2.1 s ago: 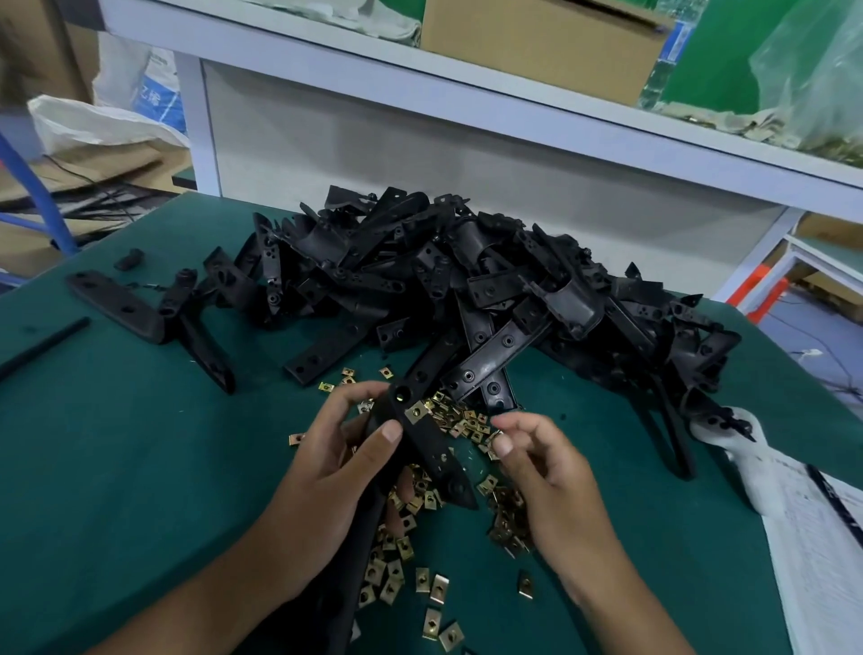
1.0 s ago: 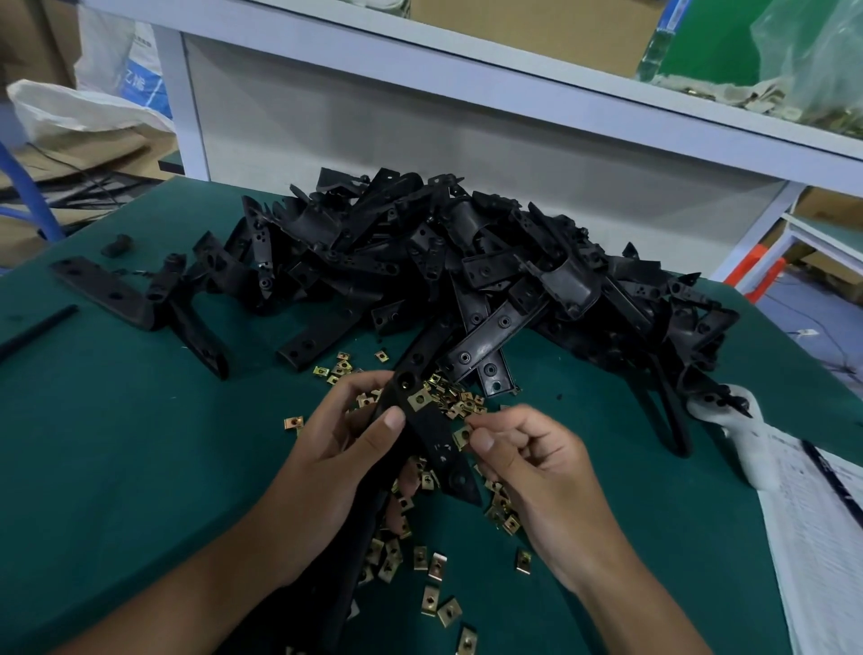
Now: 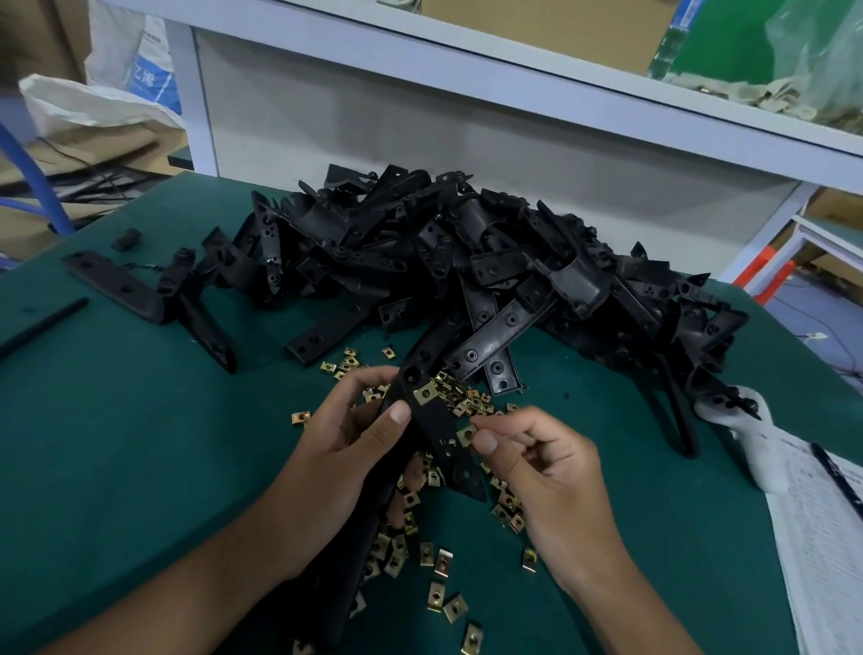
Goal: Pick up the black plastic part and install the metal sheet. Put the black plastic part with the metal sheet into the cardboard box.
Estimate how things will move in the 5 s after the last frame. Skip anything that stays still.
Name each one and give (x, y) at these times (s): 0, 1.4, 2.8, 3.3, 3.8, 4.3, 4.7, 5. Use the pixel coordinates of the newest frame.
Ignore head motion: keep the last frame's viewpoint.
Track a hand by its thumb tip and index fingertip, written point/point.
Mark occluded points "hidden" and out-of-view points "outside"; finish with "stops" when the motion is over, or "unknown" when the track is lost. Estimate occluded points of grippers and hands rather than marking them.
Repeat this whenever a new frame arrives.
black angled plastic part: (391, 456) (563, 504) hidden hidden hidden hidden hidden hidden
black angled plastic part: (502, 328) (502, 328) (502, 328) (502, 328) (502, 328) (520, 313) (506, 269) (361, 393)
small brass metal clip: (467, 435) (591, 445) hidden hidden hidden hidden hidden hidden
small brass metal clip: (425, 393) (516, 428) hidden hidden hidden hidden hidden hidden
left hand: (404, 408)/(411, 385) (505, 473)/(519, 413) unknown
right hand: (478, 446)/(469, 436) (595, 460)/(594, 411) unknown

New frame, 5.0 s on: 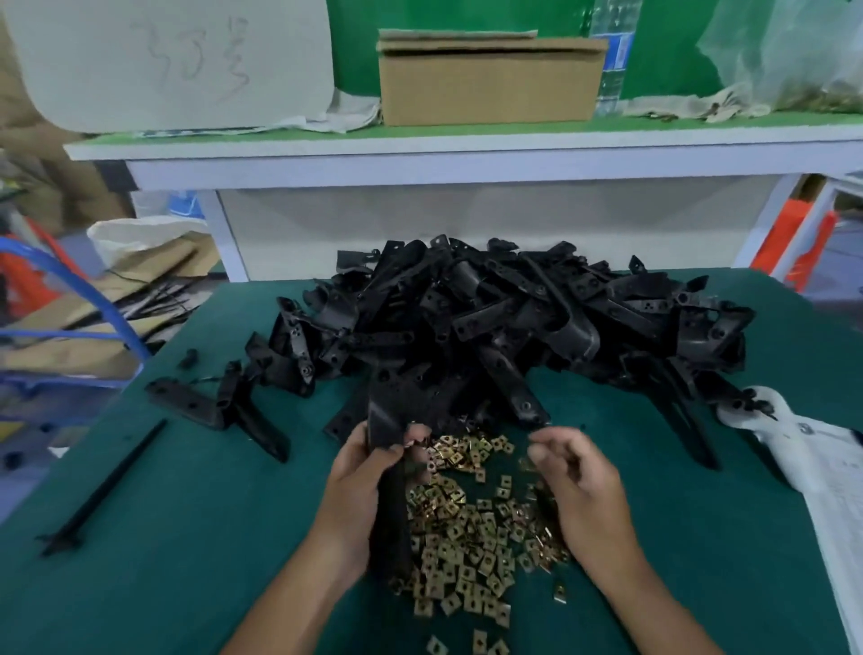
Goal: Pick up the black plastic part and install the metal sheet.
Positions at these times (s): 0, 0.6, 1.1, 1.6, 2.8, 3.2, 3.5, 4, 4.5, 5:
black angled plastic part: (388, 466) (403, 496) (429, 529) (422, 525) (432, 540) (431, 538) (430, 534) (417, 509) (414, 523) (419, 528)
small brass metal clip: hidden (507, 430) (484, 460) (479, 453) (467, 462) (457, 471) (452, 464) (405, 430) (413, 448) (422, 451)
left hand: (397, 446)/(409, 416) (410, 448)/(423, 449) (443, 478)/(440, 447) (435, 472)/(440, 440) (450, 488)/(452, 467) (455, 483)/(448, 465) (442, 480)/(442, 464) (406, 439)/(411, 441) (441, 485)/(420, 451) (451, 493)/(425, 456)
right hand: (534, 444)/(527, 443) (509, 420)/(500, 435) (489, 455)/(485, 453) (482, 461)/(479, 445) (474, 463)/(475, 465) (470, 466)/(470, 477) (495, 445)/(462, 462) (465, 498)/(467, 498) (480, 456)/(469, 443) (480, 455)/(470, 451)

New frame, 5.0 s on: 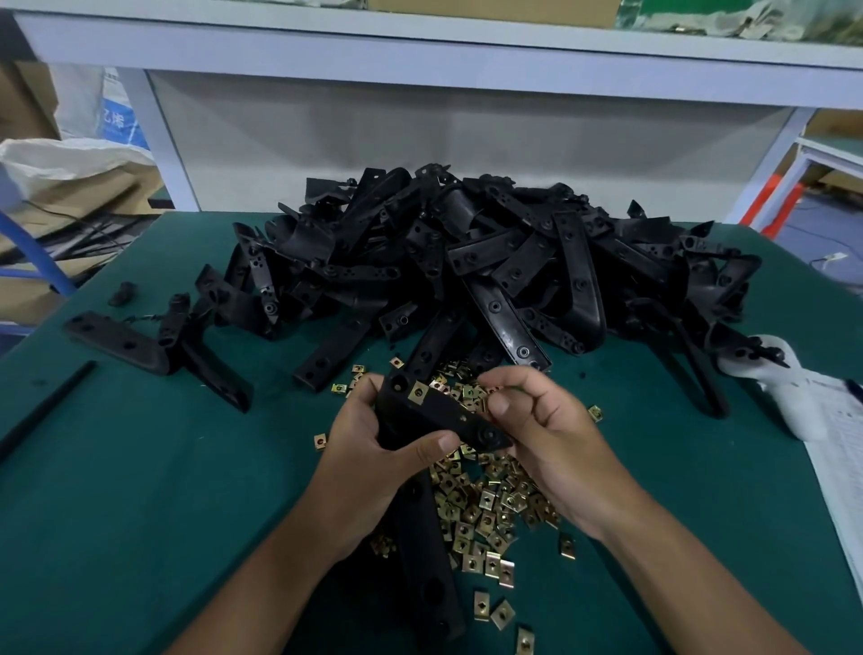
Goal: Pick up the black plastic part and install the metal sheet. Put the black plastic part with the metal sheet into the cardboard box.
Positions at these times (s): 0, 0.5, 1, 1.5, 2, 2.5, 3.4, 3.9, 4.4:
black angled plastic part: (411, 479) (413, 482) (416, 484) (415, 478) (415, 479) (797, 643) hidden hidden hidden
black angled plastic part: (334, 350) (334, 350) (334, 350) (334, 350) (334, 350) (334, 350) (334, 350) (334, 350) (335, 331)
small brass metal clip: (418, 392) (424, 397) (427, 401) (419, 394) (406, 387) (708, 510) hidden hidden hidden
small brass metal clip: (491, 396) (479, 407) (474, 415) (466, 413) (454, 406) (815, 533) hidden hidden hidden
left hand: (456, 438)/(419, 399) (457, 444)/(420, 403) (463, 446)/(425, 403) (460, 438)/(418, 400) (450, 422)/(423, 391) (735, 552)/(730, 496) outside/(828, 620) (352, 372)/(334, 348) (326, 354)/(322, 337)
right hand: (491, 394)/(476, 391) (488, 403)/(475, 397) (482, 410)/(472, 403) (523, 375)/(467, 391) (459, 434)/(451, 393) (837, 584)/(830, 503) unknown

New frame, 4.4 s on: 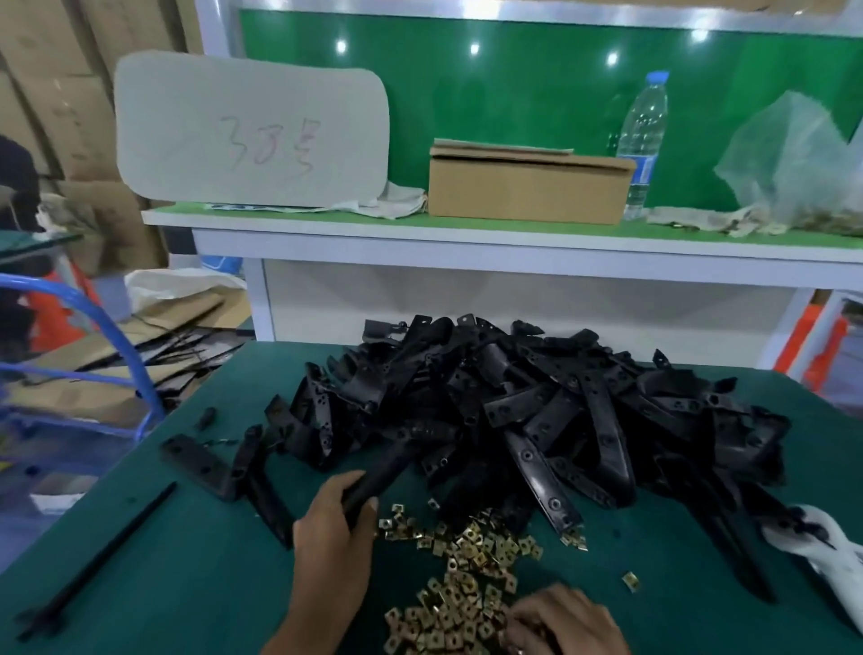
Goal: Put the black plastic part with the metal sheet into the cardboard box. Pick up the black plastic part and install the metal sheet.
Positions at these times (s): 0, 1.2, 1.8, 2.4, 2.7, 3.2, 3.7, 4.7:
black angled plastic part: (382, 473) outside outside outside outside outside (461, 650) outside
small brass metal clip: hidden (537, 554) (498, 609) (495, 611) (481, 590) (458, 577) (450, 568) (449, 590)
left hand: (372, 495)/(370, 479) (483, 607)/(503, 594) outside outside/(491, 623) (493, 634)/(484, 574) (480, 604)/(465, 572) (459, 597)/(458, 561) (488, 630)/(470, 582)
right hand: (510, 624)/(507, 634) (535, 556)/(520, 541) (505, 612)/(505, 604) (507, 600)/(497, 603) (558, 607)/(541, 553) (550, 562)/(534, 528) (536, 580)/(525, 529) (535, 584)/(525, 548)

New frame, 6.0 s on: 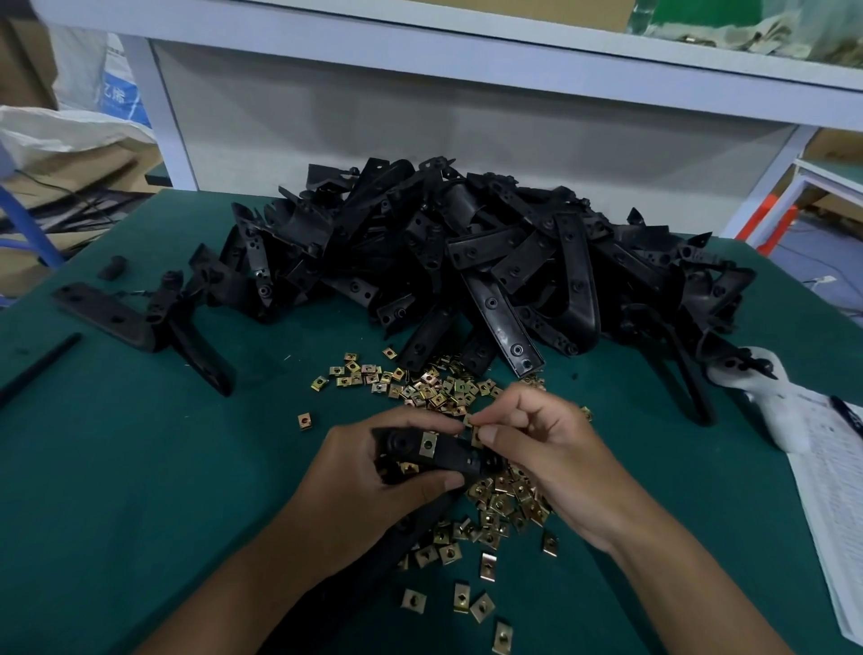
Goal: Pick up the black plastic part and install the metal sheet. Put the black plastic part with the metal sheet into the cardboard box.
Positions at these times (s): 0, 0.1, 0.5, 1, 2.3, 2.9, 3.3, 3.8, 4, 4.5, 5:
black angled plastic part: (418, 511) (417, 510) (409, 486) (413, 489) outside hidden hidden hidden hidden hidden hidden
black angled plastic part: (426, 342) (426, 342) (426, 342) (426, 342) (426, 342) (426, 342) (426, 342) (426, 342) (426, 342) (415, 308) (379, 367)
small brass metal clip: (429, 443) (427, 443) (400, 417) (402, 421) outside hidden hidden hidden hidden hidden hidden
small brass metal clip: (477, 435) (476, 436) (453, 405) (453, 421) outside hidden hidden hidden hidden hidden hidden
left hand: (457, 477)/(459, 425) (458, 475)/(460, 421) (443, 438)/(441, 384) (445, 444)/(441, 399) outside outside (534, 429)/(543, 445) (384, 383)/(388, 385) (424, 358)/(418, 346) (401, 316)/(397, 300) (400, 420)/(363, 337)
right hand: (474, 431)/(473, 428) (475, 435)/(472, 432) (458, 448)/(451, 392) (458, 443)/(447, 406) outside unknown

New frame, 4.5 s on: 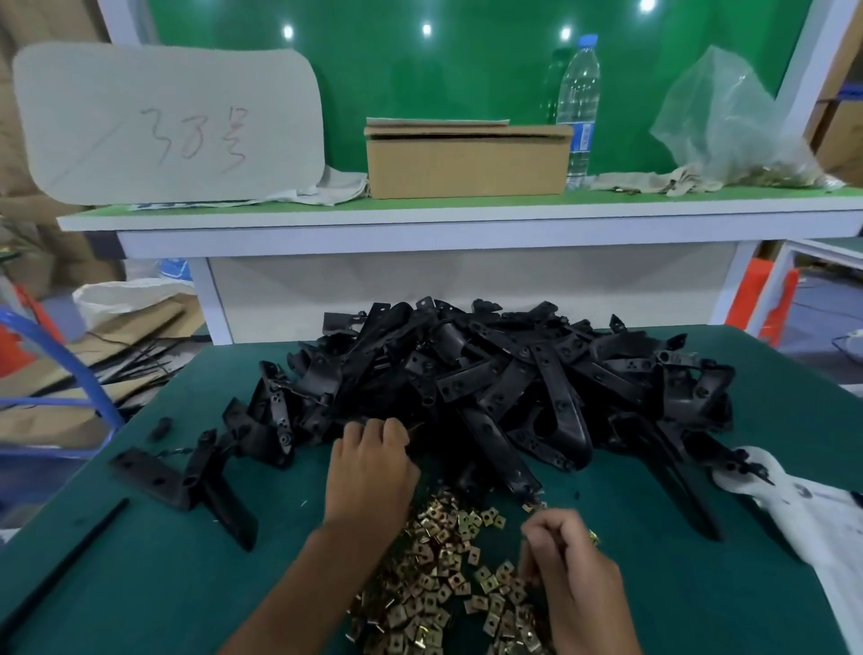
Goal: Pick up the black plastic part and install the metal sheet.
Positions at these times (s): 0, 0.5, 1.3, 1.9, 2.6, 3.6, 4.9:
black angled plastic part: (418, 439) (384, 508) (415, 626) outside outside outside outside
small brass metal clip: hidden (548, 521) (501, 520) (490, 556) (483, 578) (484, 583) (494, 615)
left hand: (402, 454)/(398, 439) (399, 571)/(363, 488) (429, 588)/(441, 564) (458, 626)/(466, 616) (460, 621)/(470, 596) (459, 624)/(475, 599) (464, 638)/(477, 608)
right hand: (526, 530)/(520, 545) (550, 502)/(537, 520) (511, 543)/(490, 515) (492, 558)/(483, 548) (480, 570)/(489, 581) (480, 571)/(485, 580) (495, 564)/(474, 524)

